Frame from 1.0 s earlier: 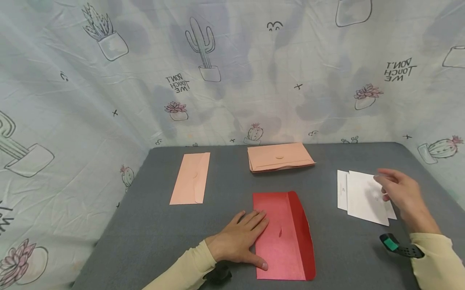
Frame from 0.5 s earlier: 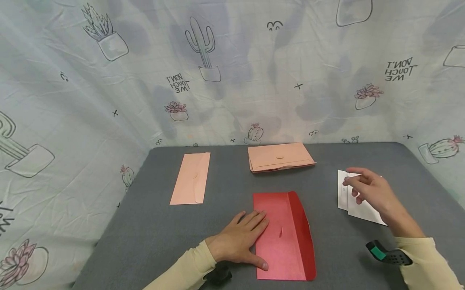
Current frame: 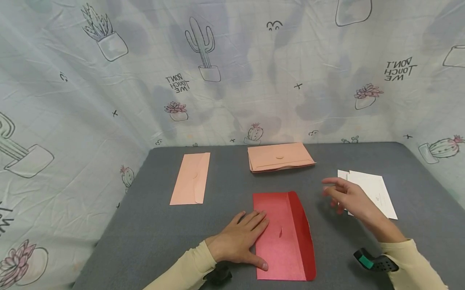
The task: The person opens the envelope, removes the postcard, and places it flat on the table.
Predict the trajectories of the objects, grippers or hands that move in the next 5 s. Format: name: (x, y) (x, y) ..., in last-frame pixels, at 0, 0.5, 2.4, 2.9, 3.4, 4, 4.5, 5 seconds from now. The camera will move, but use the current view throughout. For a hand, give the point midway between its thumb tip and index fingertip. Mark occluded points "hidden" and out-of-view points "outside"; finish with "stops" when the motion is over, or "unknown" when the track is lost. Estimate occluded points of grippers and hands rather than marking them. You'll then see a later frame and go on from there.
red envelope: (283, 234) (283, 234) (283, 234) (284, 234) (284, 233) (283, 230) (291, 219) (293, 199)
right hand: (323, 187) (309, 199) (294, 215) (295, 216) (297, 216) (298, 214) (309, 202) (316, 188)

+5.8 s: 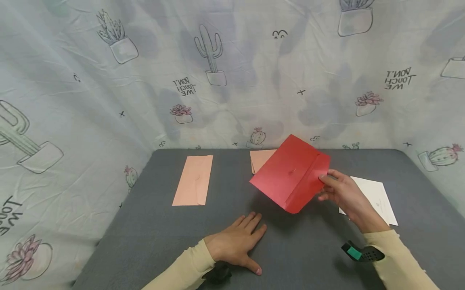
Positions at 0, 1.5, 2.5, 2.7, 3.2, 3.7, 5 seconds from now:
red envelope: (291, 173) (285, 152) (284, 159) stops
right hand: (317, 175) (301, 157) (308, 165) (316, 166) (311, 181) (313, 202) (319, 218)

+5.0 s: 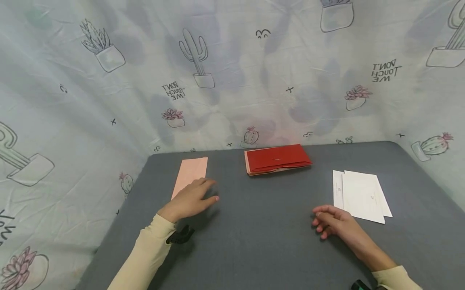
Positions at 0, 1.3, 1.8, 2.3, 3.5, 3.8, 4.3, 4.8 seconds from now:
pink envelope: (190, 178) (190, 178) (190, 178) (193, 181) (190, 179) (191, 181) (202, 172) (220, 177)
left hand: (214, 192) (186, 182) (185, 180) (188, 172) (176, 172) (175, 173) (186, 160) (200, 165)

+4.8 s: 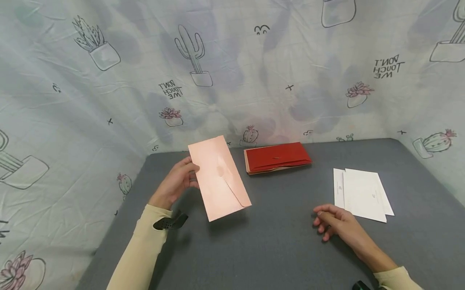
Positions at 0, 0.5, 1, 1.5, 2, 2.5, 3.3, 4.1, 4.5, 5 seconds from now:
pink envelope: (219, 177) (237, 197) (255, 216) (266, 232) (271, 237) stops
left hand: (198, 165) (217, 182) (236, 198) (248, 211) (252, 221) (248, 227) (265, 256) stops
right hand: (314, 213) (314, 214) (313, 214) (314, 214) (313, 214) (313, 213) (313, 216) (271, 225) (271, 236) (273, 233)

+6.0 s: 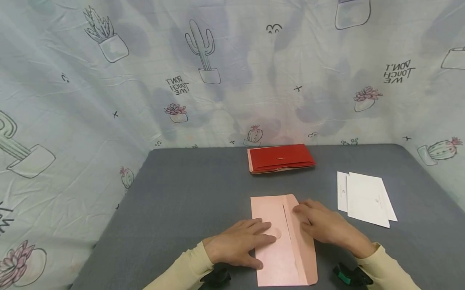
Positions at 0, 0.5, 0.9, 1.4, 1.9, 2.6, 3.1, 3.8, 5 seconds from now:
right hand: (296, 221) (299, 225) (290, 228) (291, 231) (287, 224) (287, 224) (285, 226) (281, 223) (284, 218)

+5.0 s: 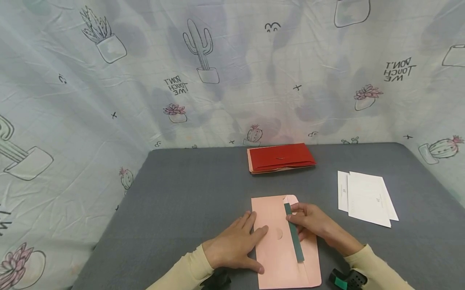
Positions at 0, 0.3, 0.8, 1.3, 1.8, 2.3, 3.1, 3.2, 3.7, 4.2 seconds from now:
dark green postcard: (294, 233) (295, 233) (295, 232) (295, 231) (296, 230) (296, 228) (298, 226) (299, 226) (302, 225) (305, 224)
right hand: (284, 218) (286, 217) (288, 210) (290, 209) (290, 209) (292, 207) (297, 205) (297, 205) (300, 203) (303, 199)

